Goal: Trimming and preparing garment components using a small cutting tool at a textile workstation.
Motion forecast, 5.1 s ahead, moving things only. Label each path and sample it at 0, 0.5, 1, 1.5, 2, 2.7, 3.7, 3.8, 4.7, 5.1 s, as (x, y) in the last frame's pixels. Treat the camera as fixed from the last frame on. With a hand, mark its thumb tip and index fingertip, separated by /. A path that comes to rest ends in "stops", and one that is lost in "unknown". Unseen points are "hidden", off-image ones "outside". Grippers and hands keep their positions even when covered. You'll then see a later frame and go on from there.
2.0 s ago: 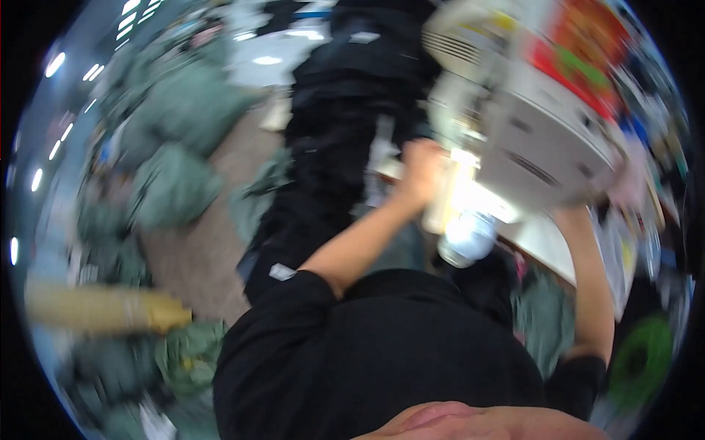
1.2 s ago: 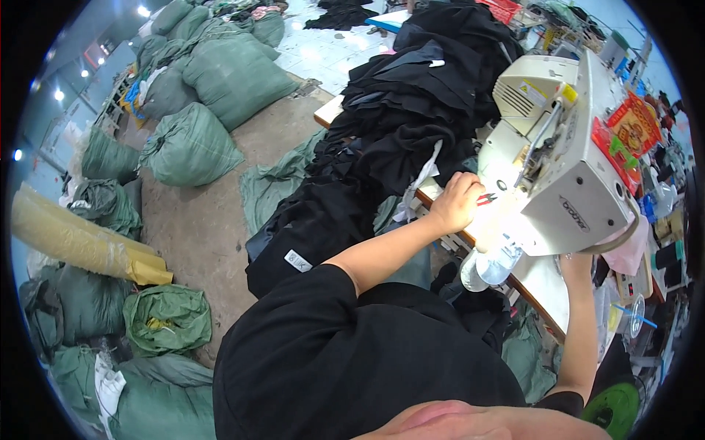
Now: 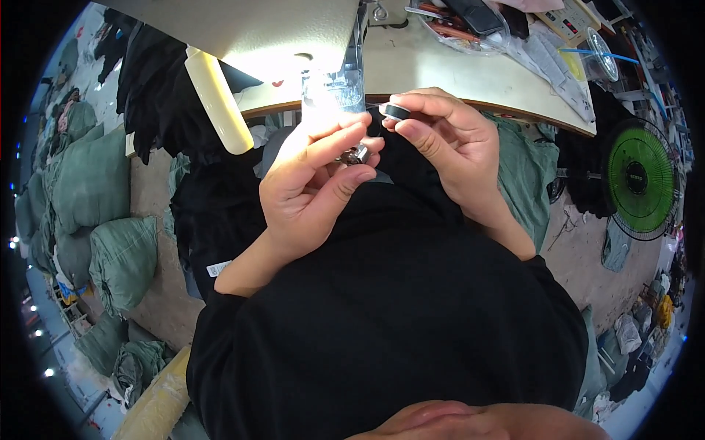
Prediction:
metal bobbin case: (355, 155) (361, 172) (355, 161) (356, 157) (356, 149) (376, 152) (380, 145) (379, 143) (382, 147) (383, 149)
bobbin of black thread: (395, 111) (364, 147) (367, 149) (373, 153) (364, 149) hidden hidden hidden hidden hidden
left hand: (369, 171)/(359, 120) (371, 195)/(346, 160) (364, 180)/(325, 141) (364, 174)/(325, 141) (352, 174)/(309, 115) (357, 162)/(360, 134) (357, 164)/(359, 157) (355, 161)/(354, 153) (350, 184)/(351, 154) (323, 150)/(337, 141)
right hand: (405, 132)/(398, 102) (376, 165)/(366, 145) (372, 189)/(367, 141) (379, 170)/(377, 145) (369, 176)/(362, 155) (386, 162)/(377, 140) (398, 148)/(394, 123) (400, 144)/(389, 117) (399, 139)/(378, 129) (394, 143)/(386, 137)

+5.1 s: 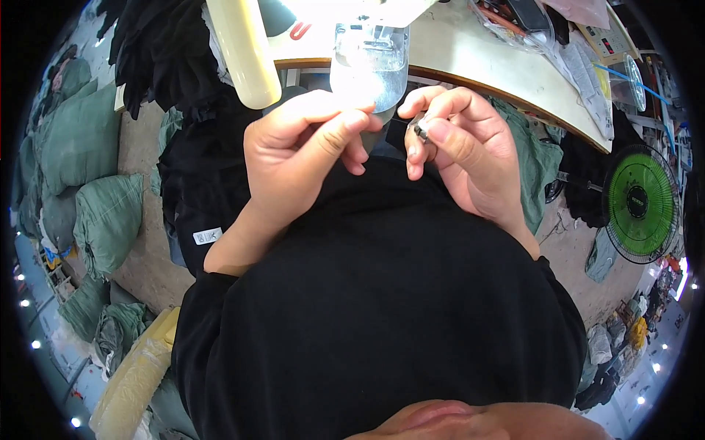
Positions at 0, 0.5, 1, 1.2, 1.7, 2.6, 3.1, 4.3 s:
metal bobbin case: (422, 129) (437, 143) (426, 147) hidden hidden (376, 99) (376, 100) (371, 103)
left hand: (352, 119)/(370, 110) (363, 129)/(385, 90) (379, 155)/(389, 97) (379, 136)/(388, 110) (363, 124)/(372, 119) (351, 119)/(347, 110) (350, 117)/(340, 109) (350, 118)/(341, 110)
right hand: (437, 125)/(428, 116) (409, 143)/(395, 115) (398, 152)/(391, 143) (392, 127)/(388, 113) (373, 120)/(383, 86) (395, 118)/(388, 85) (394, 122)/(397, 92) (391, 130)/(389, 102)

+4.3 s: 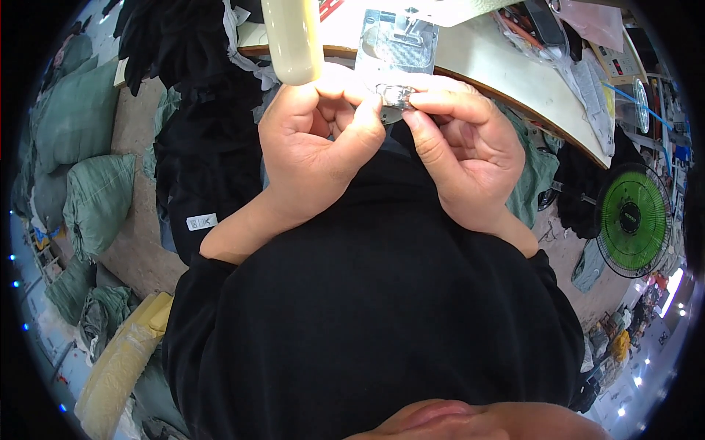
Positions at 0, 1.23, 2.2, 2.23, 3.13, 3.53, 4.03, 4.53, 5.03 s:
metal bobbin case: (397, 97) (394, 101) (402, 113) (401, 114) (412, 100) (404, 101) (402, 104) stops
left hand: (371, 109)/(363, 100) (369, 110)/(360, 101) (385, 129)/(379, 109) (387, 129)/(383, 113) (376, 123)/(366, 110) (386, 121)/(369, 109) stops
right hand: (412, 126)/(416, 98) (410, 130)/(413, 107) (414, 123)/(403, 105) (412, 124)/(402, 107) (419, 120)/(421, 83) (415, 126)/(439, 82) (412, 127)/(439, 82) (409, 129)/(436, 86) (407, 131)/(434, 90)

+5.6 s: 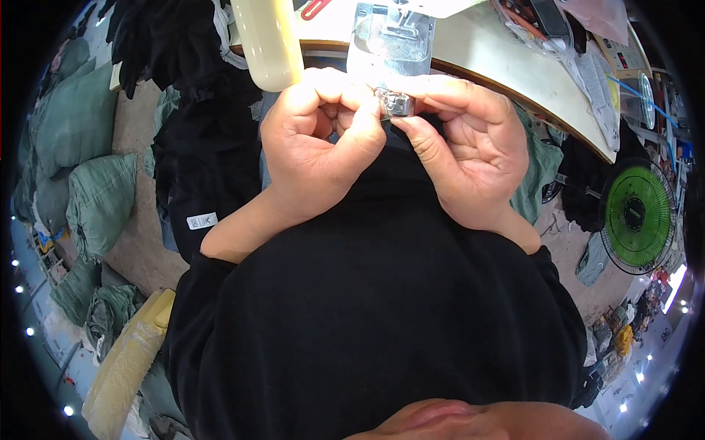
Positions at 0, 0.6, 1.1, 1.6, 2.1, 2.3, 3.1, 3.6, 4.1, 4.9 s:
right hand: (405, 128)/(432, 82) (408, 124)/(436, 79) (411, 125)/(438, 81) (414, 122)/(445, 81) (414, 125)/(447, 82) (412, 128)/(445, 85) (411, 127)/(437, 92) (410, 128)/(434, 97) stops

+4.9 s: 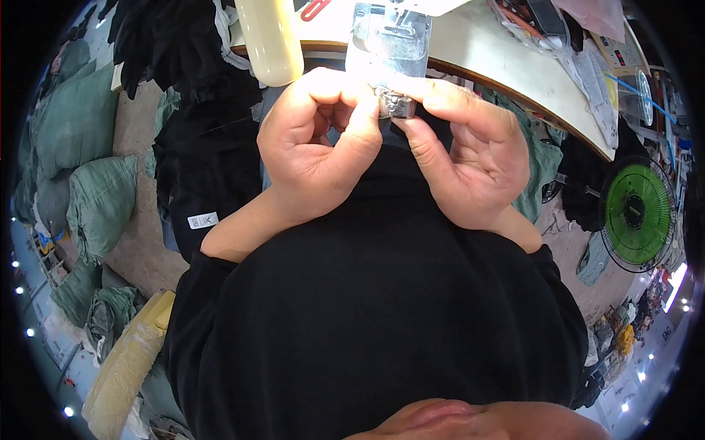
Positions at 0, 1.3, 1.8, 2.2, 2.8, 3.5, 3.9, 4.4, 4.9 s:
metal bobbin case: (395, 104) (394, 107) (398, 106) (392, 106) (406, 100) (411, 108) (446, 94) (384, 136) hidden
left hand: (373, 115)/(352, 97) (372, 115)/(351, 94) (373, 116)/(353, 94) (356, 105)/(350, 84) (285, 65)/(319, 61) (304, 89)/(304, 71) (176, 52)/(172, 51) (376, 152)/(390, 125) (368, 80)/(371, 68)
right hand: (408, 125)/(429, 99) (405, 131)/(427, 103) (409, 130)/(433, 100) (407, 130)/(427, 101) (413, 121)/(431, 89) (428, 120)/(421, 101) (465, 105)/(456, 81) (399, 136)/(393, 122) (400, 91)/(408, 86)

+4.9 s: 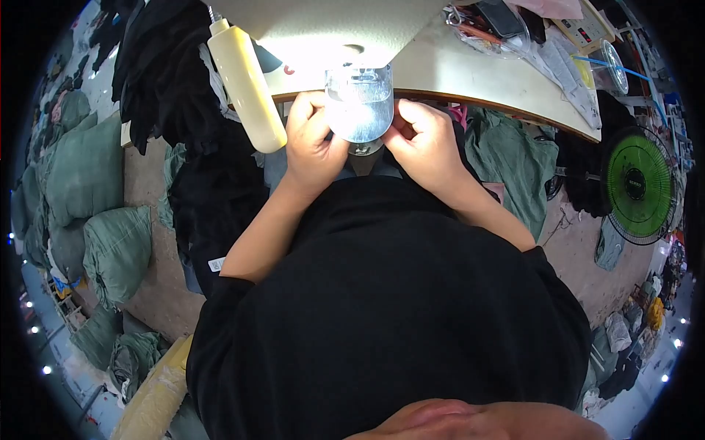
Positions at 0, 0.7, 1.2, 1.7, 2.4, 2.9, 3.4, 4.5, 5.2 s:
black fabric garment piece: (457, 148) (457, 148) (457, 148) (457, 148) (457, 148) (457, 148) (440, 171) (361, 167) (356, 161)
left hand: (352, 120)/(352, 109) (344, 119)/(346, 112) (340, 118)/(336, 108) (340, 100)/(316, 84) (358, 167)/(334, 111) (348, 139)/(329, 94) (298, 179)/(307, 177) (288, 142)/(314, 117) (302, 155)/(310, 134)
right hand: (381, 125)/(389, 119) (381, 123)/(389, 121) (380, 127)/(391, 125) (357, 163)/(372, 107) (368, 153)/(384, 97) (397, 135)/(393, 104) (451, 169)/(458, 159) (440, 148)/(445, 131) (422, 157)/(426, 140)

